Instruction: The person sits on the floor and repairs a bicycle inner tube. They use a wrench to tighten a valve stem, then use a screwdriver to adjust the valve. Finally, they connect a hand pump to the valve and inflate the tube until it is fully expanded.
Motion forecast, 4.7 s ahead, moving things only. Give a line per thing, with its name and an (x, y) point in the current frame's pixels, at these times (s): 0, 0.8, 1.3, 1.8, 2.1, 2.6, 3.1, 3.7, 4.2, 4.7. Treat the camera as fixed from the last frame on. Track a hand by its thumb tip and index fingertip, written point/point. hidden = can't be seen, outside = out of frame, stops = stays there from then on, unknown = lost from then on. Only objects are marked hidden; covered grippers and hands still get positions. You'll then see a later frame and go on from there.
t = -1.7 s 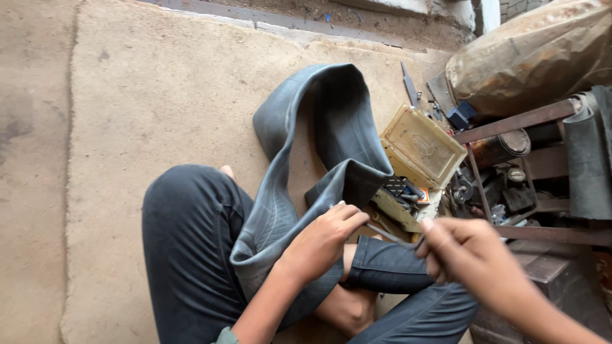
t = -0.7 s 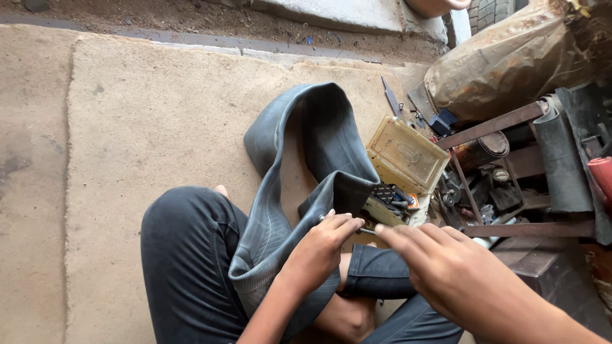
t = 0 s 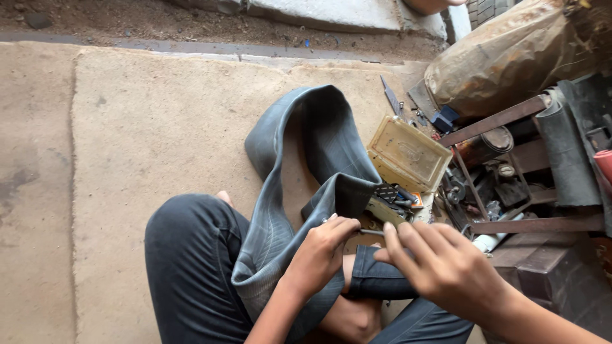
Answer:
grey rubber inner tube: (280, 227) (277, 229) (278, 227) (270, 221) (271, 221) (267, 218) stops
L-shaped metal valve tool: (382, 233) (381, 243) (387, 237) (376, 232) (380, 219) (377, 221) (374, 219) stops
left hand: (347, 239)/(359, 227) (351, 239)/(359, 230) (350, 244)/(364, 223) (327, 221)/(330, 213) (328, 220)/(330, 211) (326, 216)/(327, 211) stops
right hand: (383, 256)/(391, 228) (385, 251)/(398, 238) (390, 240)/(416, 257) (385, 243)/(382, 224) (387, 224)/(391, 212) (369, 222)/(374, 211) (365, 215)/(374, 214) (361, 210)/(373, 210) (359, 218)/(371, 219) (365, 219)/(369, 208)

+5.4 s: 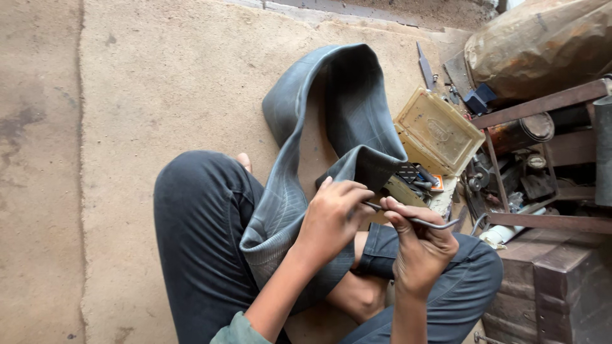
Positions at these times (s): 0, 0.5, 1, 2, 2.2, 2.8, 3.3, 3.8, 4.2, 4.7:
grey rubber inner tube: (288, 194) (284, 193) (294, 199) (299, 201) (298, 201) (299, 200) (302, 200) (292, 199) stops
L-shaped metal valve tool: (411, 219) (415, 220) (419, 228) (419, 230) (418, 227) (419, 228) (416, 225) (405, 221) stops
left hand: (361, 207)/(363, 197) (354, 215)/(371, 203) (356, 225)/(374, 212) (363, 221)/(379, 210) (363, 222)/(377, 211) (364, 220)/(379, 208) (365, 218)/(377, 209) (354, 208)/(343, 175) (344, 199)/(332, 183) (345, 200)/(333, 181)
right hand: (391, 212)/(400, 206) (445, 238)/(440, 210) (436, 241)/(443, 228) (461, 254)/(432, 217) (445, 250)/(456, 229) (430, 251)/(448, 238) (429, 216)/(438, 229) (440, 210)/(439, 224) (451, 209)/(441, 225) (455, 218)/(452, 233)

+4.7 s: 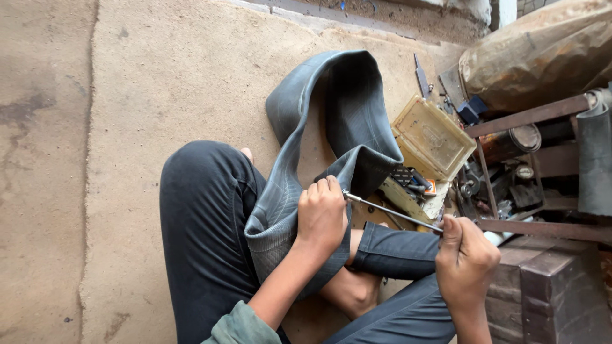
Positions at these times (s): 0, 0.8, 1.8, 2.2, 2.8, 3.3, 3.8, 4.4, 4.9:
grey rubber inner tube: (289, 194) (271, 184) (279, 191) (279, 191) (280, 200) (292, 164) (268, 117) (250, 118) (257, 123)
L-shaped metal valve tool: (404, 216) (505, 217) (418, 183) hidden hidden hidden hidden hidden hidden
air hose with brass-tipped inflator nozzle: hidden outside (173, 47) (206, 21) (304, 61) (311, 39) outside outside outside
left hand: (342, 198)/(331, 180) (335, 199)/(322, 184) (149, 116)/(127, 105) (167, 97)/(145, 100) (289, 124)/(269, 124) (284, 105)/(272, 96) outside (208, 86)/(145, 63) (139, 106)/(75, 112)
right hand: (448, 215)/(445, 230) (562, 239)/(536, 249) (429, 182)/(432, 190) (394, 181)/(397, 194) (371, 149)/(375, 142) (379, 95)/(378, 86) (382, 97)/(374, 92) (319, 132)/(334, 99) (301, 182)/(307, 161)

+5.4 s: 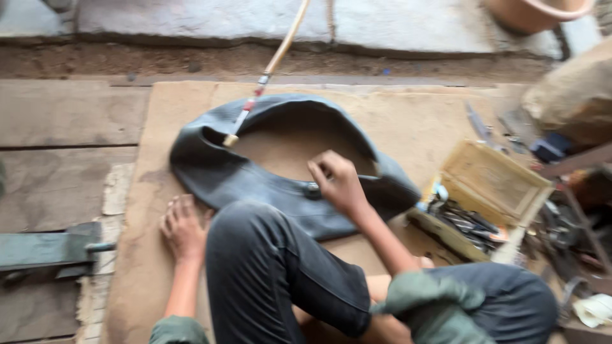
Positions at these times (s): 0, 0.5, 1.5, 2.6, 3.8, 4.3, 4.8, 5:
grey rubber inner tube: (285, 189) (285, 189) (285, 189) (269, 196) (269, 191) (267, 191) (265, 190) (261, 189)
air hose with brass-tipped inflator nozzle: (251, 103) (249, 101) (371, 160) (329, 131) (332, 130) (332, 132) stops
left hand: (209, 206)/(182, 192) (215, 210)/(185, 195) (347, 214)/(341, 197) (310, 192)/(307, 188) (307, 177)/(312, 185) (311, 174)/(313, 186) (305, 171)/(309, 185) (307, 172)/(308, 184)
right hand: (312, 165)/(315, 167) (252, 84)/(261, 81) (352, 153)/(361, 138) (325, 103)/(331, 122) (328, 115)/(336, 133) (327, 122)/(337, 139) (320, 127)/(331, 145) (317, 129)/(327, 147)

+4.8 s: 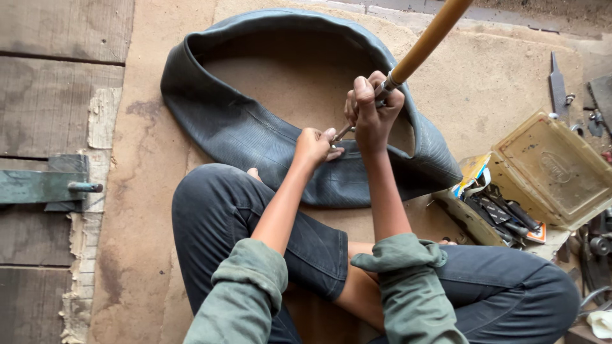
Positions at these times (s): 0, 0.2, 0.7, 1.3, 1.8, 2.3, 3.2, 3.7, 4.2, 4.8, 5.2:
grey rubber inner tube: (285, 143) (281, 142) (279, 141) (280, 142) (280, 141) (279, 149) (279, 158) (276, 171) stops
air hose with brass-tipped inflator nozzle: (373, 101) (370, 102) (368, 108) (370, 112) (369, 111) (396, 114) (462, 62) (392, 69) (352, 80) (377, 90) (374, 89)
left hand: (332, 127)/(334, 144) (334, 129)/(333, 142) (334, 129)/(331, 144) (333, 128)/(328, 142) (334, 128)/(330, 141) (322, 128)/(332, 150) (341, 155)/(343, 158) (336, 168)/(334, 166) (331, 173)/(329, 173) (333, 179)/(330, 174) (331, 180)/(329, 176)
right hand: (358, 80)/(368, 104) (354, 82)/(363, 107) (354, 86)/(364, 110) (356, 91)/(367, 112) (356, 90)/(368, 112) (398, 88)/(393, 111) outside/(494, 40) (415, 20)/(398, 52) (346, 39)/(342, 60) (385, 50)/(378, 71) (377, 53)/(371, 73)

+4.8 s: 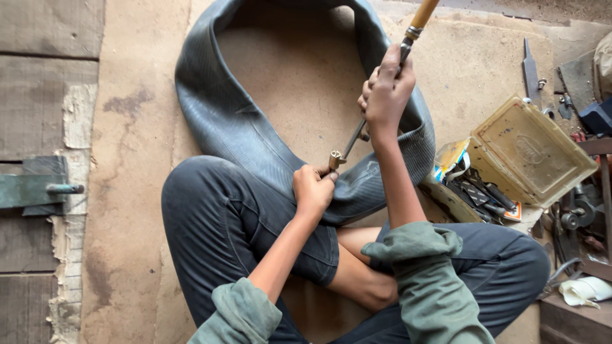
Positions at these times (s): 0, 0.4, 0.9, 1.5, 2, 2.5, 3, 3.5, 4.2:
air hose with brass-tipped inflator nozzle: (384, 86) (381, 85) (384, 82) (380, 88) (365, 86) (364, 87) (367, 92) (374, 92) (378, 90)
right hand: (395, 47)/(386, 67) (387, 49)/(379, 69) (396, 43)/(385, 66) (387, 50)/(380, 72) (364, 49)/(360, 67) (361, 51)/(357, 69) (368, 54)/(363, 68) (380, 52)/(373, 68) (387, 51)/(379, 69)

